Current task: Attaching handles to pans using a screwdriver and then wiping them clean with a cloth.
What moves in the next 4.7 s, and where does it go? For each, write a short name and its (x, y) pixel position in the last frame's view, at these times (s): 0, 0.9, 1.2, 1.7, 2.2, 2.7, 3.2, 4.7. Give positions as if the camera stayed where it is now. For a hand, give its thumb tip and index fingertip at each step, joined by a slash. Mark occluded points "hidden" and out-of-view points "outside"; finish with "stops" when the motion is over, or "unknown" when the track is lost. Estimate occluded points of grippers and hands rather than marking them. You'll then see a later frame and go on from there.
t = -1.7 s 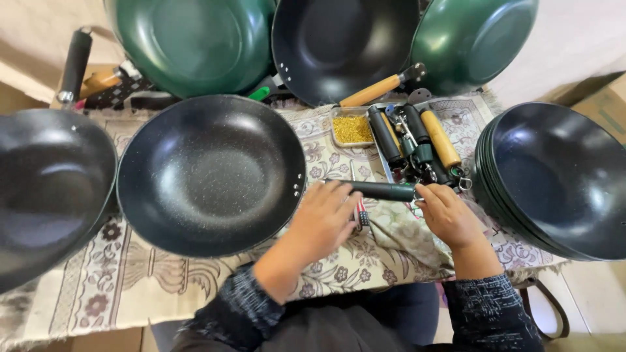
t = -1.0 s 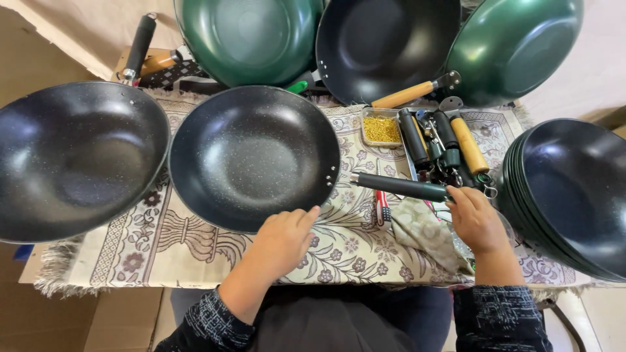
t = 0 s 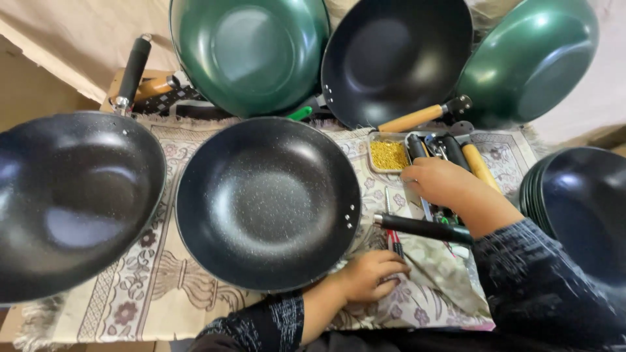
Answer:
small gold pin: hidden hidden (401, 143) (419, 176) (411, 259) (409, 276) (415, 281) hidden
left hand: (396, 280)/(409, 271) (394, 270)/(401, 257) (392, 270)/(402, 259) (394, 269)/(402, 263) (408, 272)/(409, 253) (413, 284)/(409, 276) (405, 289)/(410, 282) (453, 265)/(452, 260)
right hand: (412, 183)/(408, 185) (389, 158)/(391, 159) (405, 140)/(405, 143) (425, 171)/(425, 166) (415, 258)/(416, 258) (406, 278)/(407, 278) (421, 278)/(418, 281) (449, 282)/(448, 280)

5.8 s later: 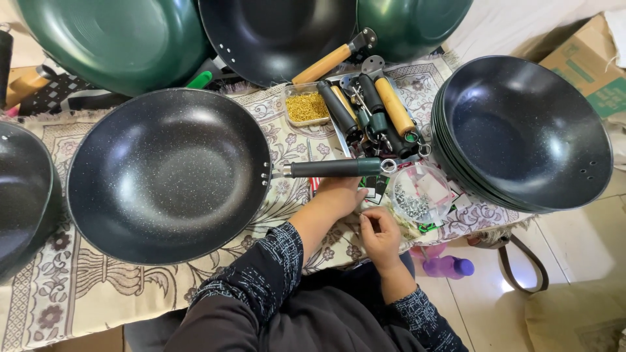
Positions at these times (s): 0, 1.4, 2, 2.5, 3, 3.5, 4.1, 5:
small black, green and white tag: (370, 186) (302, 234) (305, 234) (304, 240) (304, 239) (306, 234) hidden hidden
small gold pin: hidden (308, 216) (322, 213) (307, 222) (306, 222) (311, 225) (311, 219) (317, 219)
left hand: (364, 193)/(358, 179) (304, 224)/(303, 206) (303, 227)/(304, 213) (303, 229)/(304, 213) (304, 229)/(305, 214) (305, 228)/(312, 218) (307, 231)/(308, 226) (308, 226)/(308, 225)
right hand: (364, 214)/(363, 213) (309, 217)/(308, 214) (327, 213)/(326, 210) (310, 224)/(308, 220) (308, 226)/(307, 221) (312, 227)/(310, 221) (319, 230)/(315, 216) (319, 228)/(309, 216)

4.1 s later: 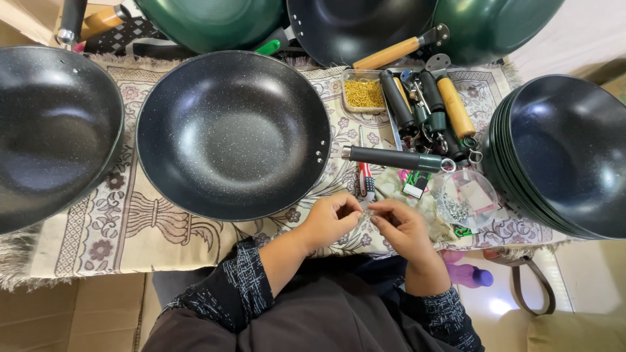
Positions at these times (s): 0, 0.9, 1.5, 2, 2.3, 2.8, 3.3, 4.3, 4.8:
left hand: (360, 217)/(362, 212) (365, 212)/(365, 211) (356, 202)/(361, 204) (365, 211)/(368, 211) (371, 215)/(374, 215) (401, 210)/(404, 208) (440, 180)/(450, 172) (441, 167)/(441, 167) (440, 170)/(439, 169)
right hand: (373, 218)/(371, 203) (374, 216)/(369, 202) (384, 216)/(383, 207) (378, 219)/(374, 210) (372, 222)/(374, 211) (400, 214)/(400, 210) (434, 187)/(433, 192) (437, 171)/(437, 166) (431, 174)/(432, 168)

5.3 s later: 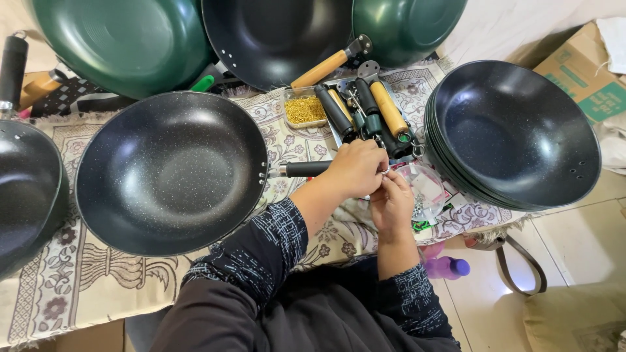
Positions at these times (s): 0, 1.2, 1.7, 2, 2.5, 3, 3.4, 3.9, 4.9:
left hand: (380, 175)/(379, 171) (384, 174)/(387, 175) (389, 180)/(395, 178) (389, 183)/(393, 187) (391, 181)/(392, 179) (385, 178)/(393, 173) (387, 179)/(395, 173) (388, 177)/(394, 179) (389, 182)/(388, 179)
right hand: (382, 177)/(381, 170) (387, 191)/(389, 184) (386, 186)/(402, 184) (385, 188)/(407, 187) (387, 185)/(394, 183) (396, 182)/(397, 184) (392, 180)/(393, 180) (392, 180)/(390, 184) (394, 184)/(393, 187)

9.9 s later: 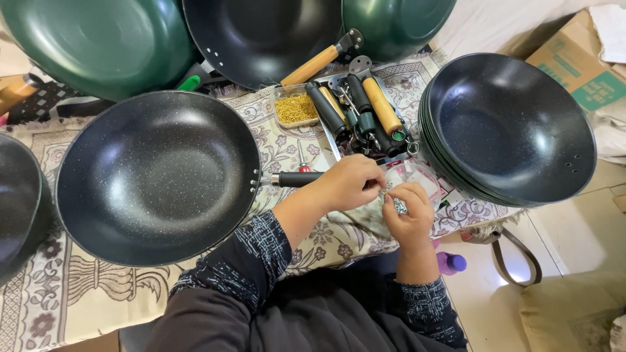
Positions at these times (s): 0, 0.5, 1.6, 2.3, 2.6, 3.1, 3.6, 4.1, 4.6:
speckled black wok with dark green handle: (158, 179) (158, 179) (158, 179) (162, 179) (163, 187) (182, 187) (185, 184) (189, 184) (190, 189)
pale green patterned wiping cloth: (369, 216) (369, 216) (369, 216) (369, 216) (369, 216) (358, 197) (367, 189) (381, 169) (231, 157)
left hand: (379, 186)/(383, 187) (346, 201)/(350, 199) (295, 236)/(300, 229) (236, 284)/(244, 273) (95, 282)/(90, 281) (97, 262)/(67, 250) (108, 260)/(51, 245) (99, 262)/(70, 234) (117, 263)/(72, 242)
right hand: (387, 193)/(388, 193) (385, 206)/(386, 204) (337, 218)/(336, 217) (313, 181)/(310, 172) (327, 192)/(326, 180) (324, 220)/(332, 200) (358, 185)/(361, 179) (380, 161)/(383, 158) (210, 142)/(200, 125)

